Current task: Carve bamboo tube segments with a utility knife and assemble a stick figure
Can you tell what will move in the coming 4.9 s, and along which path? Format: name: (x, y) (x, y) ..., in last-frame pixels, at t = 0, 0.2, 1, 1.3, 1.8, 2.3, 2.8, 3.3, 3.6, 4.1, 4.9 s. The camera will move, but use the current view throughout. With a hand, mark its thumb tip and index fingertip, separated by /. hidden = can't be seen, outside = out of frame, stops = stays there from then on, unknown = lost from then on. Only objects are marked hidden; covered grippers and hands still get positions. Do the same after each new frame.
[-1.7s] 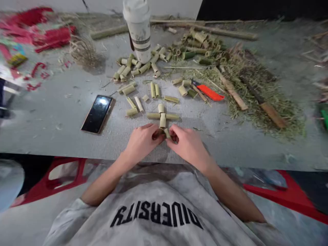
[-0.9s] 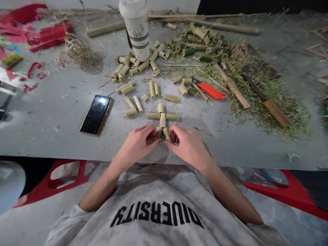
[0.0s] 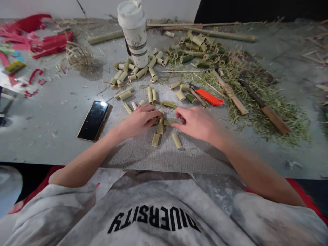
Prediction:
longer pale bamboo tube segment: (177, 141) (177, 141) (177, 141) (177, 141) (174, 145) (172, 145) (167, 144) stops
short olive bamboo tube: (128, 118) (128, 118) (128, 118) (128, 118) (128, 118) (128, 118) (128, 118) (128, 118) (128, 118) (127, 116) (141, 115)
left hand: (155, 117)/(163, 118) (155, 117)/(163, 119) (153, 116)/(159, 115) (141, 108)/(147, 106) (155, 152)/(159, 149) (161, 152)/(164, 147) (159, 152)/(162, 148) (157, 150)/(160, 148) (151, 147)/(158, 144) (133, 118)/(128, 115) (143, 118)/(148, 108)
right hand: (174, 125)/(178, 121) (173, 126)/(176, 121) (172, 123)/(177, 120) (176, 138)/(176, 140) (172, 146)/(169, 145) (171, 144)/(169, 144) (166, 149)/(163, 142) (165, 150)/(162, 147) (164, 153)/(161, 146) (168, 138)/(170, 137) (191, 100)/(189, 98)

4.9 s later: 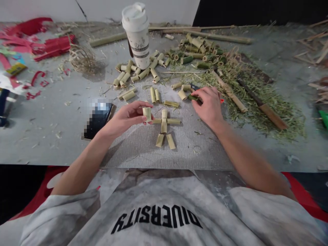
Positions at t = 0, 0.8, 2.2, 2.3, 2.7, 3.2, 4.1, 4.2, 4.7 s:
short olive bamboo tube: (147, 114) (143, 112) (152, 113) (152, 114) (152, 114) (152, 115) (158, 149) stops
short thick pale bamboo tube: (187, 87) (186, 85) (160, 113) (160, 114) (161, 114) (164, 113) (175, 152) (175, 150) (173, 149)
left hand: (149, 117)/(153, 107) (146, 109)/(150, 107) (154, 117)/(154, 108) (154, 117)/(154, 108) (154, 117)/(154, 109) (155, 120)/(154, 110) (156, 152)/(158, 140) stops
right hand: (193, 99)/(190, 98) (181, 87)/(182, 86) (159, 115)/(157, 108) (159, 114)/(158, 108) (160, 115)/(160, 109) (161, 114)/(161, 110) (174, 155)/(175, 140) (173, 154)/(175, 141) (170, 152)/(172, 141)

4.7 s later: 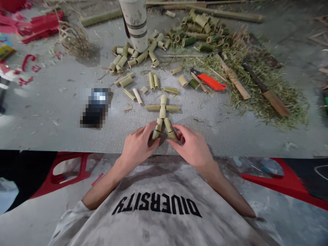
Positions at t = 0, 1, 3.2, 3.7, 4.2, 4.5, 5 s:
longer pale bamboo tube segment: (168, 125) (168, 125) (183, 121) (185, 112) (187, 105) (187, 106) (181, 102)
short thick pale bamboo tube: (172, 136) (172, 136) (179, 135) (174, 117) (169, 111) (167, 106) (166, 105)
left hand: (156, 137)/(157, 126) (154, 136)/(152, 124) (176, 135)/(177, 138) (178, 119)/(182, 109) (176, 116)/(176, 107) (172, 109)/(177, 102) (171, 108)/(176, 100)
right hand: (169, 139)/(171, 129) (173, 136)/(175, 128) (185, 120)/(184, 122) (183, 115)/(180, 117) (183, 108)/(179, 108) (182, 110)/(175, 105) (180, 107)/(173, 101)

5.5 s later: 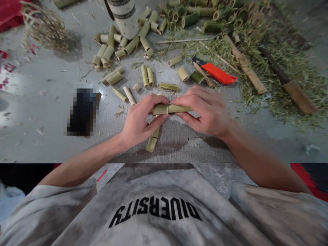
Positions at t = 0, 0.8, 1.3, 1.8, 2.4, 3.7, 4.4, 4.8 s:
longer pale bamboo tube segment: (180, 109) (180, 110) (180, 109) (177, 113) (170, 117) (172, 119) stops
short olive bamboo tube: (152, 144) (152, 144) (152, 144) (151, 144) (140, 148) (150, 142) (153, 144) (153, 144)
short thick pale bamboo tube: (161, 109) (161, 112) (160, 107) hidden hidden hidden (131, 138) (136, 139)
left hand: (166, 113)/(168, 105) (171, 117)/(166, 108) (163, 109)/(165, 104) (157, 145)/(145, 141) (145, 152)/(142, 143) (154, 142)/(145, 146) (140, 142)/(137, 135) (139, 141)/(144, 140)
right hand: (176, 112)/(172, 105) (177, 114)/(168, 106) (177, 114)/(171, 107) (180, 113)/(172, 115) (170, 118)/(159, 117) (168, 121)/(162, 115) (169, 121)/(167, 118) (169, 120)/(168, 117)

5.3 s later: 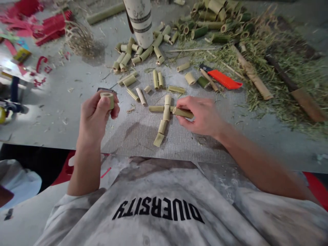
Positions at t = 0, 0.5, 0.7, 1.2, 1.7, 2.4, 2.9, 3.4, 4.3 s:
longer pale bamboo tube segment: (183, 113) (185, 113) (185, 114) (210, 78) (221, 71) (222, 79) (214, 85) (211, 89) (202, 105)
short thick pale bamboo tube: (107, 100) (129, 67) hidden hidden hidden hidden hidden hidden (137, 85)
short dark green bamboo tube: (203, 82) (203, 82) (203, 82) (203, 82) (203, 82) (201, 81) (191, 86) (187, 90) (175, 104)
left hand: (109, 93)/(116, 103) (137, 75)/(129, 78) (138, 83)/(138, 78) (138, 86)/(140, 82) (138, 88)/(140, 86) (137, 86)/(140, 80) (137, 87)/(140, 80) (137, 87)/(140, 79) (164, 103)/(165, 102)
right hand: (178, 115)/(177, 111) (180, 114)/(178, 111) (181, 116)/(178, 113) (203, 82)/(200, 76) (217, 78)/(208, 70) (197, 89)/(213, 80) (189, 95)/(202, 88) (185, 101)/(197, 90) (176, 113)/(191, 107)

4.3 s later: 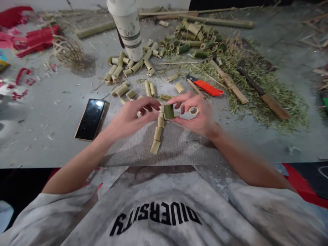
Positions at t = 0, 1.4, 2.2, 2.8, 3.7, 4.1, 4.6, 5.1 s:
longer pale bamboo tube segment: (193, 111) (178, 110) (172, 128) (166, 134) stops
short dark green bamboo tube: (169, 111) (171, 123) (170, 147) (169, 149) (168, 148) stops
left hand: (159, 111)/(160, 110) (174, 128)/(169, 131) (176, 154)/(161, 156) (156, 155)/(154, 156) (156, 152)/(158, 136) (156, 152)/(158, 137) (154, 152)/(156, 140) (154, 151)/(156, 142)
right hand: (170, 119)/(184, 113) (172, 114)/(176, 102) (167, 135)/(164, 117) (163, 140)/(166, 128) (166, 154)/(166, 136) (166, 154)/(166, 136) (165, 156)/(165, 145) (166, 155)/(165, 144)

